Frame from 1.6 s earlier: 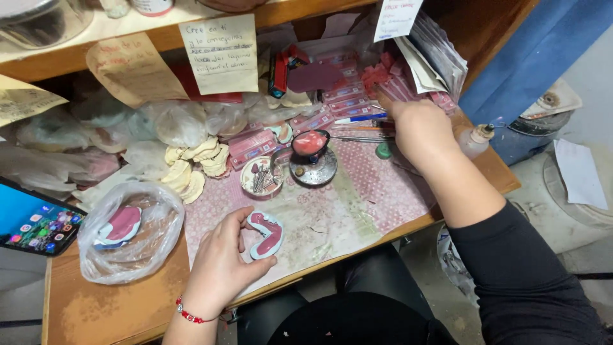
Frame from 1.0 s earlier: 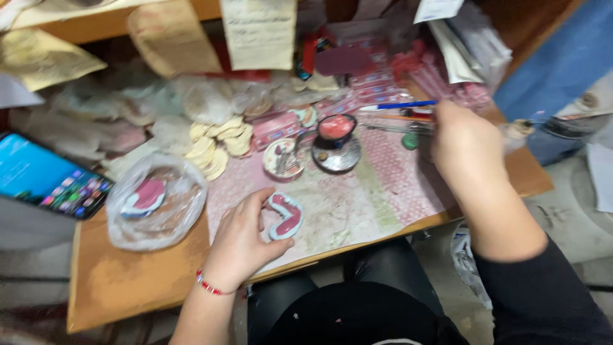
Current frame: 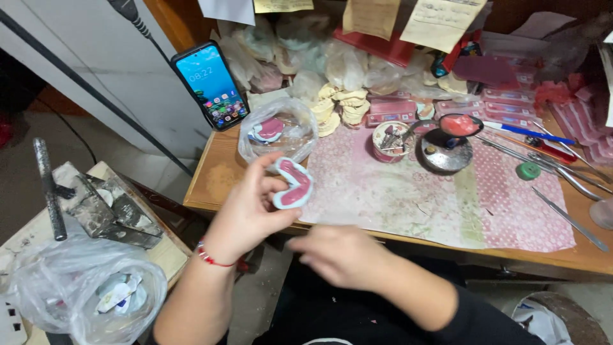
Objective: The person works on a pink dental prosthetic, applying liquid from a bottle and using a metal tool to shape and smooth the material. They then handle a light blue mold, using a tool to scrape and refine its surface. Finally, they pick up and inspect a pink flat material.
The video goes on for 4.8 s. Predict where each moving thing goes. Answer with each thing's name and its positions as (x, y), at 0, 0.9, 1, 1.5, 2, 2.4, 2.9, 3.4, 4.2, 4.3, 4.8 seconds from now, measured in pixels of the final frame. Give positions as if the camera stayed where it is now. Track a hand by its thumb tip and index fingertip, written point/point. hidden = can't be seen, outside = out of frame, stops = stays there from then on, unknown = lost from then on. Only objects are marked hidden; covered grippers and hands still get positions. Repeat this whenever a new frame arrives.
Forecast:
light blue dental mold with pink wax: (293, 183) (405, 181) (411, 177) (410, 176) (409, 177) (394, 169) stops
left hand: (298, 215)/(285, 158) (398, 218)/(397, 158) (407, 212)/(404, 152) (412, 191)/(408, 146) (412, 193)/(405, 144) (403, 190)/(384, 140) (401, 192)/(382, 143) (401, 192)/(384, 141) (400, 194)/(386, 144) (400, 195)/(387, 145) (395, 198)/(385, 147)
right hand: (304, 260)/(290, 246) (424, 189)/(425, 150) (429, 188)/(433, 150) (427, 196)/(436, 163) (420, 199)/(430, 167) (449, 182)/(449, 179) (444, 185)/(449, 166) (449, 168)/(454, 159) (454, 168)/(469, 170) (454, 170)/(469, 164) (451, 165)/(458, 165)

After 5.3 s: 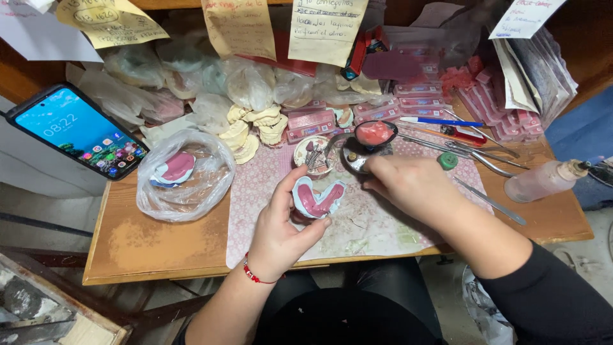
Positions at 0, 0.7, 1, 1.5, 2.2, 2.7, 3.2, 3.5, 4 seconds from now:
right hand: (368, 183)/(371, 173) (373, 184)/(382, 180) (405, 146)/(414, 142) (420, 106)/(410, 96) (471, 177)/(468, 173) (468, 157)/(460, 144) (386, 210)/(399, 155) (407, 298)/(383, 233) (453, 255)/(450, 244)

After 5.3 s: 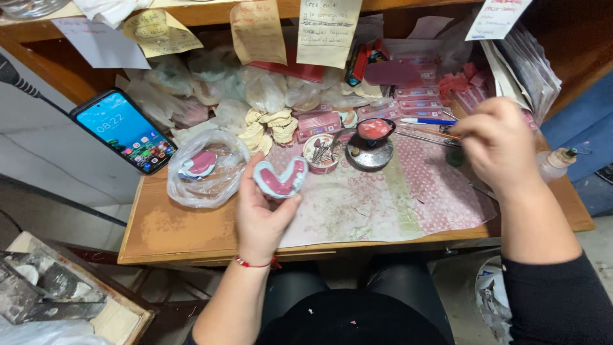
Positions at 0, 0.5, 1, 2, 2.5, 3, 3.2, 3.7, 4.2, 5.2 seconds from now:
light blue dental mold with pink wax: (280, 179) (306, 178) (336, 142) (336, 157) (340, 167) stops
thin metal wax carving tool: (436, 132) (420, 167) (426, 154) (415, 153) stops
left hand: (300, 198)/(263, 156) (319, 199)/(293, 150) (346, 165)/(333, 119) (343, 183)/(333, 140) (338, 189)/(336, 151) (339, 194)/(338, 158) stops
right hand: (470, 134)/(456, 129) (395, 168)/(391, 161) (411, 144)/(404, 141) (414, 147)/(403, 143) stops

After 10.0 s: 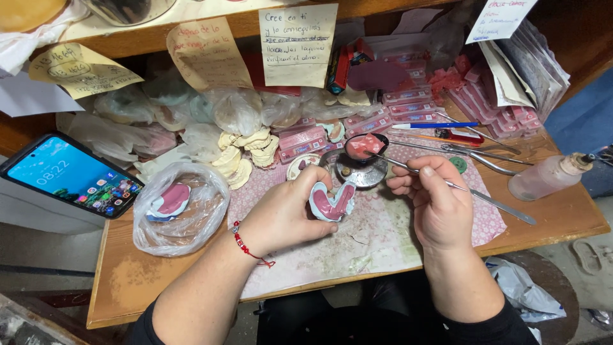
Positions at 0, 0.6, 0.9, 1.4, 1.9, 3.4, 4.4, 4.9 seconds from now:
thin metal wax carving tool: (419, 172) (418, 173) (422, 175) (402, 203) (401, 206) (414, 172) (416, 172) (418, 179)
left hand: (333, 230)/(327, 187) (331, 231)/(326, 188) (331, 230)/(327, 187) (330, 232)/(329, 188) (330, 231)/(331, 188) (321, 203)/(330, 191) (317, 206)/(326, 190) (317, 206)/(326, 191)
right hand: (426, 171)/(413, 165) (424, 171)/(412, 165) (432, 175)/(417, 168) (405, 208)/(395, 201) (401, 212)/(392, 206) (419, 169)/(407, 163) (417, 167)/(402, 160) (424, 176)/(413, 172)

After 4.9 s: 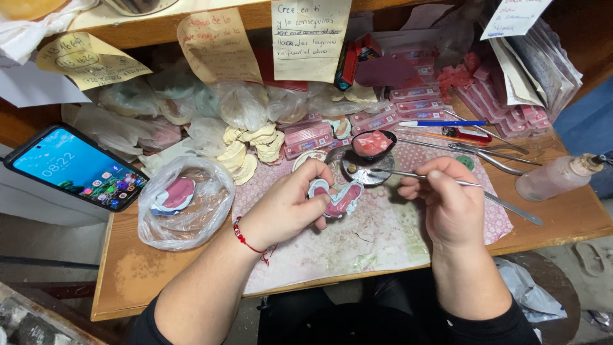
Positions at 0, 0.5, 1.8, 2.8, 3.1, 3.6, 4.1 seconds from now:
thin metal wax carving tool: (425, 177) (426, 171) (433, 189) (414, 203) (414, 204) (429, 167) (427, 169)
right hand: (432, 174)/(420, 171) (433, 168)/(420, 161) (437, 185)/(422, 179) (417, 211)/(407, 204) (417, 211)/(406, 203) (438, 163)/(424, 158) (436, 166)/(423, 160)

